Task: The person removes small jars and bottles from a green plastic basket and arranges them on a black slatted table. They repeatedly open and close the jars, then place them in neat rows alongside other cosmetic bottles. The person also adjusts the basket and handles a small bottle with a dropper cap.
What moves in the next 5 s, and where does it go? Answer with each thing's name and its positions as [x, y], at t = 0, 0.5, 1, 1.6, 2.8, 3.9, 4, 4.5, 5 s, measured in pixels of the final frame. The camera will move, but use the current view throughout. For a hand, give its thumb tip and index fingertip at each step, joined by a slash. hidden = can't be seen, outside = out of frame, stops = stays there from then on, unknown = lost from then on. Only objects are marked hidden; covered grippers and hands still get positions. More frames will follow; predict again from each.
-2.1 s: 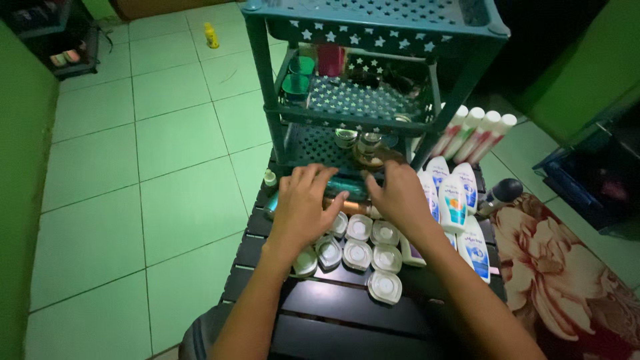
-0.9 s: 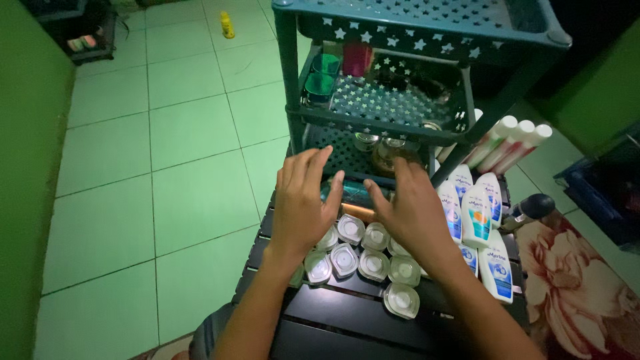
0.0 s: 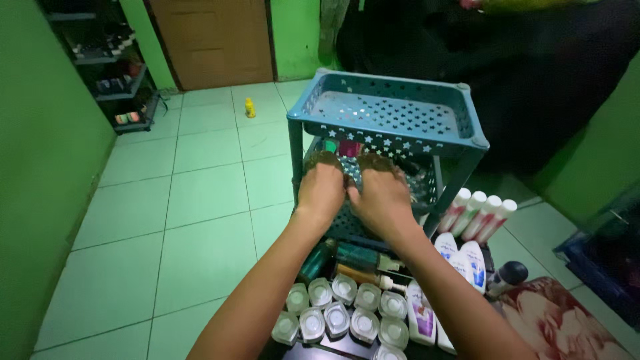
square clear jar with green lid: hidden hidden [324, 163] [344, 166] [364, 306] outside outside [369, 357] [369, 357]
left hand: [339, 182]/[336, 182] [340, 175]/[328, 161] [344, 174]/[332, 159] [349, 189]/[341, 167] [357, 317]/[354, 292] outside/[348, 346] outside/[350, 348] outside/[351, 336] [356, 298]/[341, 262]
right hand: [350, 186]/[364, 179] [349, 179]/[357, 162] [350, 179]/[358, 163] [369, 189]/[375, 182] [358, 339]/[365, 298] outside/[376, 355] outside/[378, 354] outside/[381, 342] [370, 297]/[377, 278]

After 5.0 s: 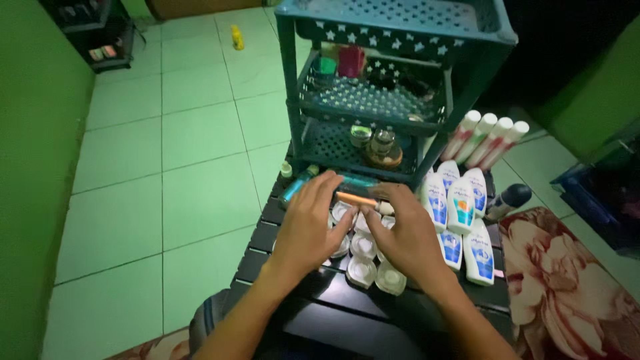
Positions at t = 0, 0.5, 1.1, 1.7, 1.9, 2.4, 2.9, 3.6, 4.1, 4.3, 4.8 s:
square clear jar with green lid: [325, 68] [325, 68] [327, 75] [325, 75] [331, 70] [332, 131] [332, 197] [332, 279] stops
left hand: [352, 211]/[337, 177] [312, 118]/[280, 76] [317, 91]/[296, 60] [317, 89]/[297, 57] [311, 101]/[281, 59] [314, 157]/[291, 108] [335, 223]/[325, 181] [331, 300]/[340, 266] [336, 288]/[341, 248] [340, 276]/[342, 239] [344, 224]/[342, 186]
right hand: [366, 210]/[373, 192] [341, 112]/[351, 93] [321, 88]/[336, 57] [320, 88]/[330, 68] [327, 89]/[342, 55] [336, 153]/[340, 111] [345, 198]/[336, 204] [353, 253]/[348, 238] [359, 248]/[355, 237] [366, 245]/[362, 234] [391, 210]/[392, 197]

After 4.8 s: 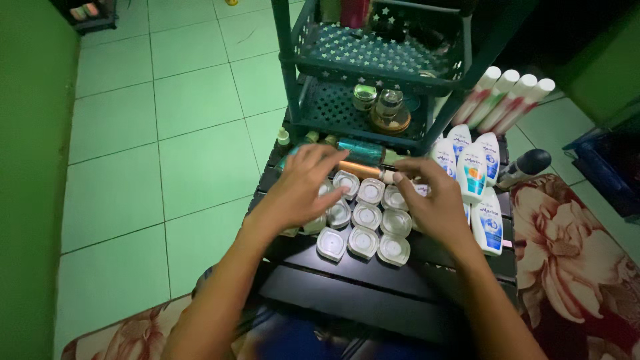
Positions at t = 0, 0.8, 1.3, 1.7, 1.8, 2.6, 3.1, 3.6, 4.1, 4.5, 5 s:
round jar with silver lid: [364, 97] [364, 97] [364, 102] [348, 110] [342, 122] [319, 206] [309, 235] [303, 246] [294, 249] [299, 245] [299, 245]
left hand: [346, 191]/[344, 151] [368, 116]/[358, 94] [362, 107]/[370, 91] [347, 123]/[349, 94] [343, 134]/[343, 107] [321, 225]/[315, 187] [308, 262]/[299, 224] [308, 268]/[291, 226] [313, 265]/[293, 221] [319, 249]/[294, 205] [327, 228]/[300, 183]
right hand: [396, 176]/[398, 163] [379, 130]/[384, 110] [379, 135]/[385, 111] [381, 148]/[389, 129] [378, 154]/[387, 133] [325, 231]/[325, 192] [314, 258]/[307, 214] [315, 265]/[302, 227] [325, 251]/[319, 221] [339, 239]/[336, 213] [354, 229]/[354, 203]

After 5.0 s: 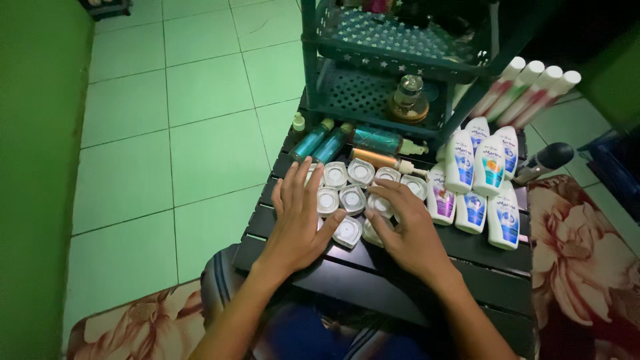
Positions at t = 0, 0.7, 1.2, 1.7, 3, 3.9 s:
round jar with silver lid: [409, 91] [409, 91] [409, 91] [408, 98] [373, 157] [374, 181]
left hand: [343, 213]/[317, 167] [390, 171]/[373, 122] [405, 127]/[383, 112] [413, 104]/[402, 99] [373, 162]/[365, 147] [357, 184]/[356, 169]
right hand: [369, 215]/[370, 189] [405, 168]/[419, 140] [414, 144]/[428, 116] [419, 144]/[434, 122] [379, 175]/[387, 146] [372, 200]/[376, 163]

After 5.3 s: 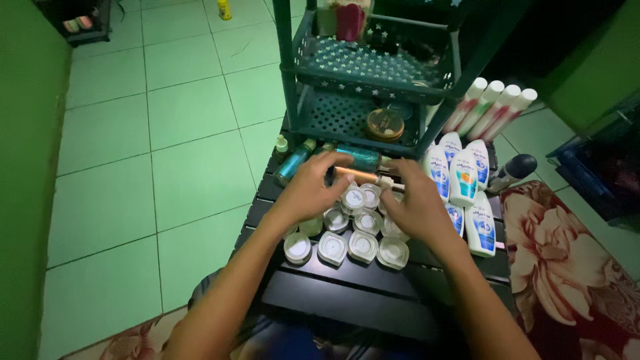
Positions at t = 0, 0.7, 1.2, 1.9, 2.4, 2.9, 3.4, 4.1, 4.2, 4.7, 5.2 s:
round gold tin with dark lid: [385, 124] [383, 121] [382, 123] [374, 122] [416, 186] [439, 253] [440, 260] stops
left hand: [352, 179]/[350, 162] [365, 133]/[366, 112] [355, 137]/[357, 109] [341, 136]/[344, 107] [380, 188]/[393, 165] [421, 240]/[436, 218] [417, 240]/[434, 221] [371, 196]/[380, 174] [364, 188]/[371, 164] [359, 150]/[360, 129] [350, 133]/[351, 111]
right hand: [384, 189]/[387, 163] [377, 133]/[384, 109] [368, 128]/[387, 116] [360, 134]/[383, 122] [399, 200]/[431, 167] [423, 268]/[462, 235] [426, 273]/[462, 241] [388, 215]/[415, 182] [382, 204]/[407, 170] [366, 155]/[385, 125] [377, 119]/[380, 116]

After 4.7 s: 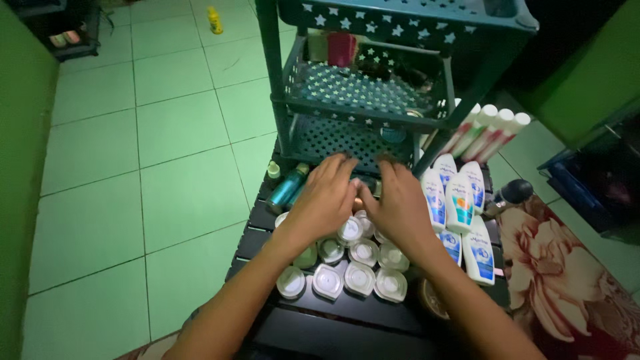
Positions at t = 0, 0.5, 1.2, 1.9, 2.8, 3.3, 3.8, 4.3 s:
small dark bottle: hidden hidden hidden [386, 182] [424, 271] [420, 278] hidden hidden
left hand: [354, 183]/[354, 161] [344, 162]/[345, 139] [344, 158]/[343, 138] [376, 195]/[377, 172] [420, 258]/[422, 242] [417, 254]/[417, 236] [368, 228]/[366, 202] [340, 220]/[341, 199]
right hand: [361, 186]/[380, 156] [372, 144]/[374, 141] [371, 137]/[373, 129] [389, 187]/[388, 171] [430, 274]/[428, 253] [429, 274]/[430, 252] [401, 224]/[405, 208] [399, 232]/[403, 216]

